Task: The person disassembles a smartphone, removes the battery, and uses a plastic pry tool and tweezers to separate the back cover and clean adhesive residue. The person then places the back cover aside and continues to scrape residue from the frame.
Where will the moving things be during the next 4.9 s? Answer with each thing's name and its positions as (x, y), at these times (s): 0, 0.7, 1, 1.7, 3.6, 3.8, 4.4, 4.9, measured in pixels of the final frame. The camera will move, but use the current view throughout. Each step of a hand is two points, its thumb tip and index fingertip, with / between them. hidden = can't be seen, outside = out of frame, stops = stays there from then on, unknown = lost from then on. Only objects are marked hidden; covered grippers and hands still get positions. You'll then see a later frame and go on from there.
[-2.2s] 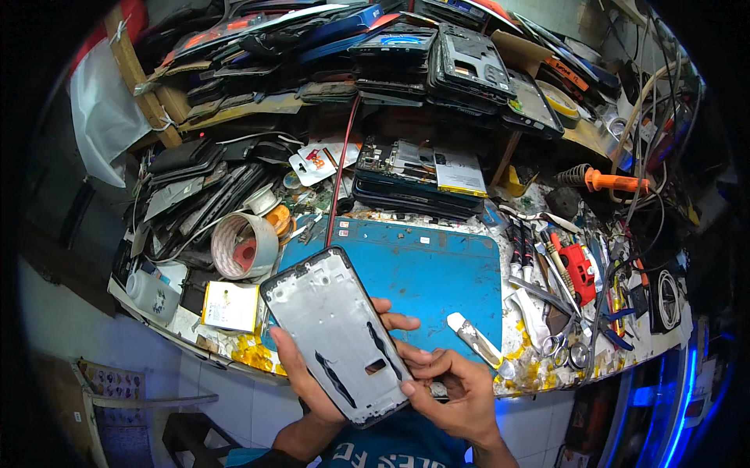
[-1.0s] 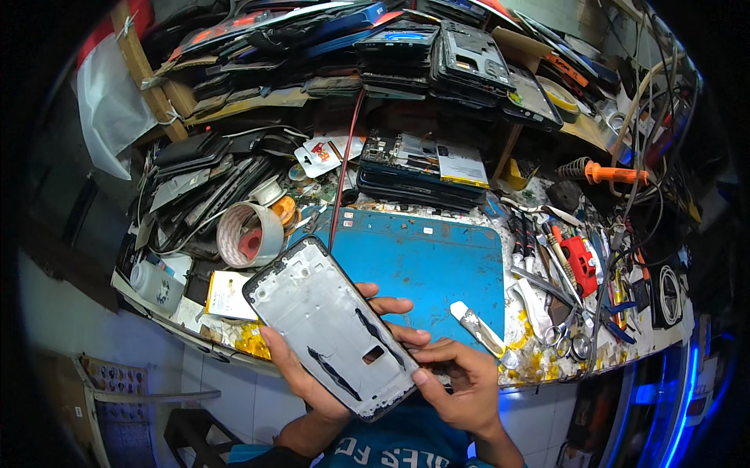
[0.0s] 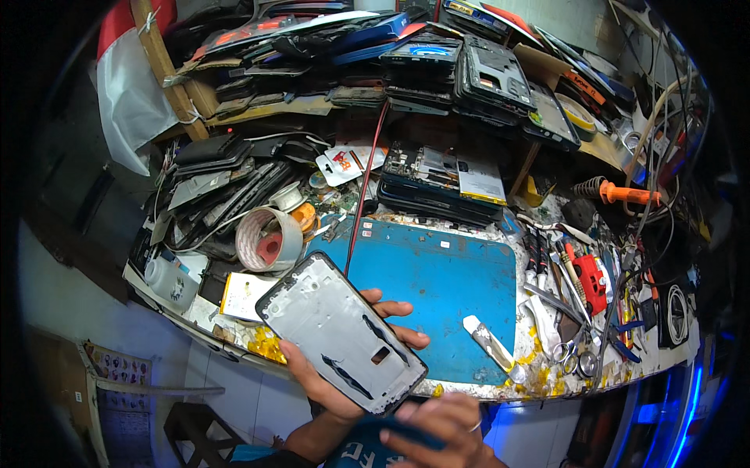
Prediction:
silver and black phone frame: (341, 333) (381, 333) (397, 344) (387, 338) (353, 327) (358, 320) (368, 321) (368, 318)
white and silver utility knife: (489, 343) (541, 323) (527, 324) stops
left hand: (256, 340)/(366, 288) (314, 309)/(427, 299) (331, 308)/(447, 321) (330, 326)/(418, 295) (280, 324)/(382, 292) (285, 319)/(392, 287) (300, 311)/(405, 285) (303, 301)/(407, 281)
right hand: (386, 452)/(395, 421) (529, 331)/(534, 322) (492, 346)/(495, 339) (369, 444)/(370, 377) (392, 408)/(379, 386) (399, 406)/(384, 384) (400, 404)/(388, 382) (398, 398)/(387, 378)

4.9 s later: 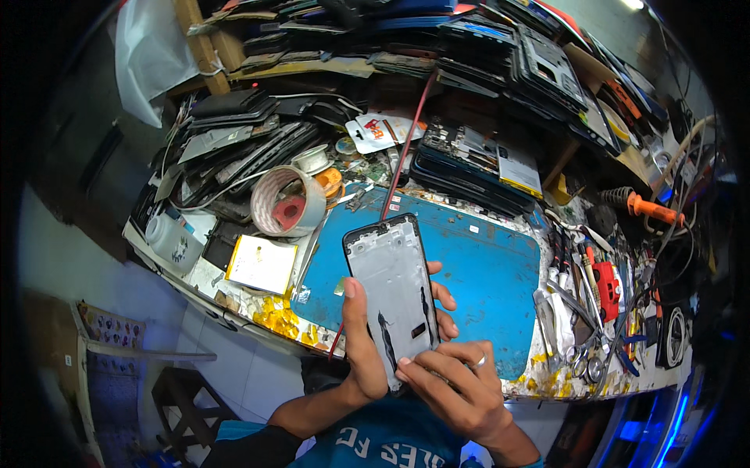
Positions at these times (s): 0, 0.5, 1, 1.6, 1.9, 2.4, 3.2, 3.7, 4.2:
silver and black phone frame: (393, 297) (397, 291) (395, 292) (379, 297) (371, 295) (369, 297) (382, 307) (375, 304) (377, 300)
left hand: (325, 273)/(436, 263) (329, 272)/(435, 261) (320, 274)/(430, 259) (309, 285)/(414, 258) (296, 291)/(396, 262) (306, 292)/(395, 262) (314, 304)/(402, 261) (301, 305)/(381, 252) (302, 292)/(388, 250)
right hand: (411, 385)/(404, 364) (415, 382)/(407, 358) (417, 380)/(406, 359) (418, 393)/(404, 368) (403, 395)/(404, 376) (388, 393)/(399, 370) (597, 317)/(601, 309) (522, 363)/(522, 347) (579, 323)/(583, 318)

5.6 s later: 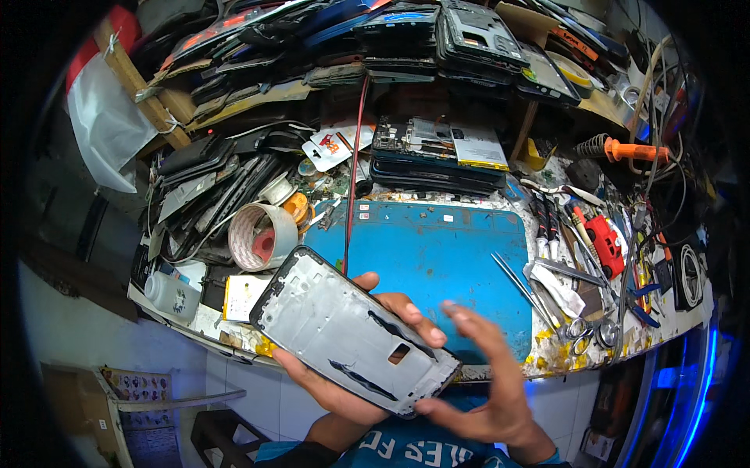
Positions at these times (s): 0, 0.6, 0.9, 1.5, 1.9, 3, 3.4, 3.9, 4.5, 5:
silver and black phone frame: (352, 333) (346, 344) (350, 343) (365, 336) (363, 335) (366, 322) (364, 316) (372, 315) (370, 312) (367, 318)
left hand: (251, 352)/(357, 271) (242, 386)/(380, 293) (246, 385)/(380, 293) (258, 379)/(398, 284) (259, 373)/(394, 282) (253, 346)/(413, 266) (250, 351)/(411, 264) (262, 341)/(418, 264) (260, 336)/(417, 265) (257, 346)/(417, 267)
right hand: (420, 397)/(449, 319) (395, 415)/(424, 329) (394, 412)/(425, 328) (407, 408)/(436, 326) (407, 409)/(435, 328) (401, 402)/(434, 327) (402, 402)/(434, 323) (404, 390)/(441, 315) stops

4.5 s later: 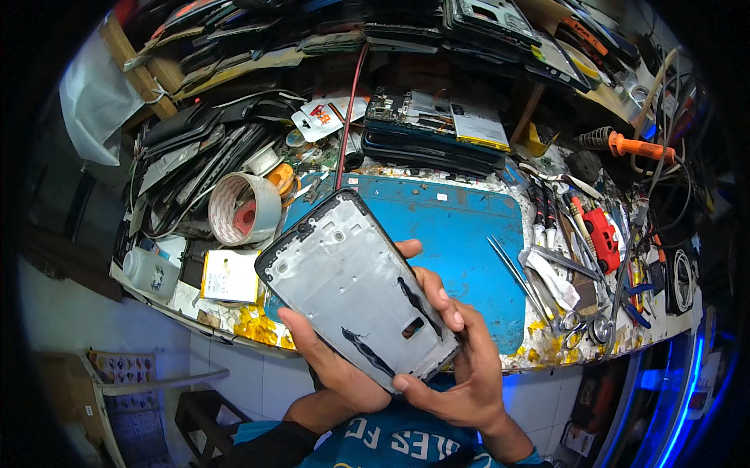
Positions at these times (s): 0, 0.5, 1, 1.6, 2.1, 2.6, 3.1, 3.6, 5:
silver and black phone frame: (355, 292) (352, 299) (352, 296) (349, 295) (350, 293) (356, 292) (324, 299) (328, 295) (402, 309)
left hand: (236, 317)/(409, 243) (231, 327)/(409, 246) (234, 323)/(400, 236) (241, 310)/(387, 234) (245, 307)/(394, 232) (243, 302)/(396, 231) (218, 317)/(354, 227) (235, 345)/(367, 240) (416, 382)/(388, 243)
right hand: (392, 382)/(430, 303) (389, 381)/(427, 300) (392, 391)/(425, 305) (382, 379)/(422, 299) (390, 378)/(429, 301) (387, 376)/(429, 294) (398, 383)/(399, 372) (397, 391)/(391, 366) (530, 298)/(540, 274)

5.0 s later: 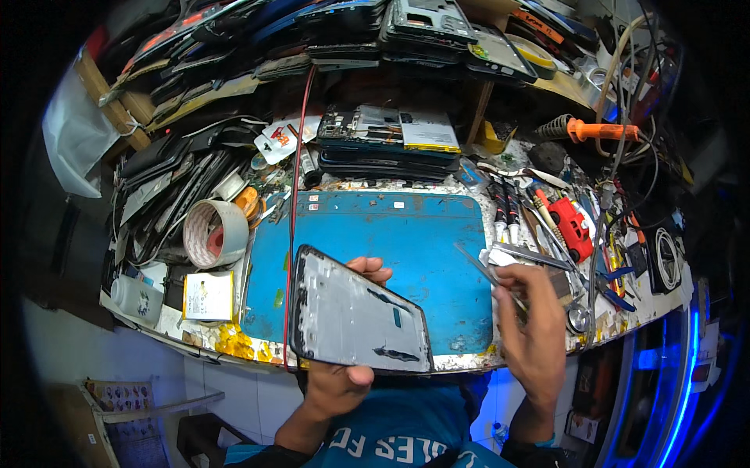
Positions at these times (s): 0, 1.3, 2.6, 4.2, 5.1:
long metal tweezers: (492, 278) (454, 383) (447, 377) (451, 375) (446, 379)
left hand: (368, 384)/(346, 255) (321, 352)/(335, 247) (331, 341)/(350, 259) stops
right hand: (497, 295)/(504, 270) (434, 396)/(444, 374) (427, 382)/(440, 379) (426, 376)/(444, 373) (430, 380)/(447, 380)

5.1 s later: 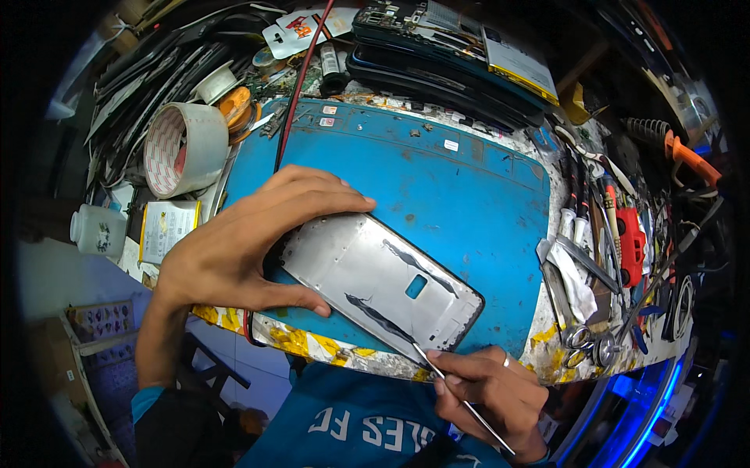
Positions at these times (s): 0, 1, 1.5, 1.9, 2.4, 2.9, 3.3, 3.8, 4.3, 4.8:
silver and black phone frame: (381, 283) (381, 278) (381, 279) (382, 280) (380, 278) (380, 277) (382, 277) (381, 271) stops
long metal tweezers: (462, 398) (461, 394) (466, 393) (460, 393) (459, 394) (457, 391) (456, 392) (417, 358) stops
right hand: (436, 381)/(457, 390) (433, 376)/(454, 383) (439, 375)/(458, 383) (434, 374)/(453, 382) (423, 377)/(446, 381) (426, 368)/(448, 379) (422, 369)/(443, 379) (414, 357)/(430, 377) (410, 363)/(423, 362) (404, 356)/(425, 369)

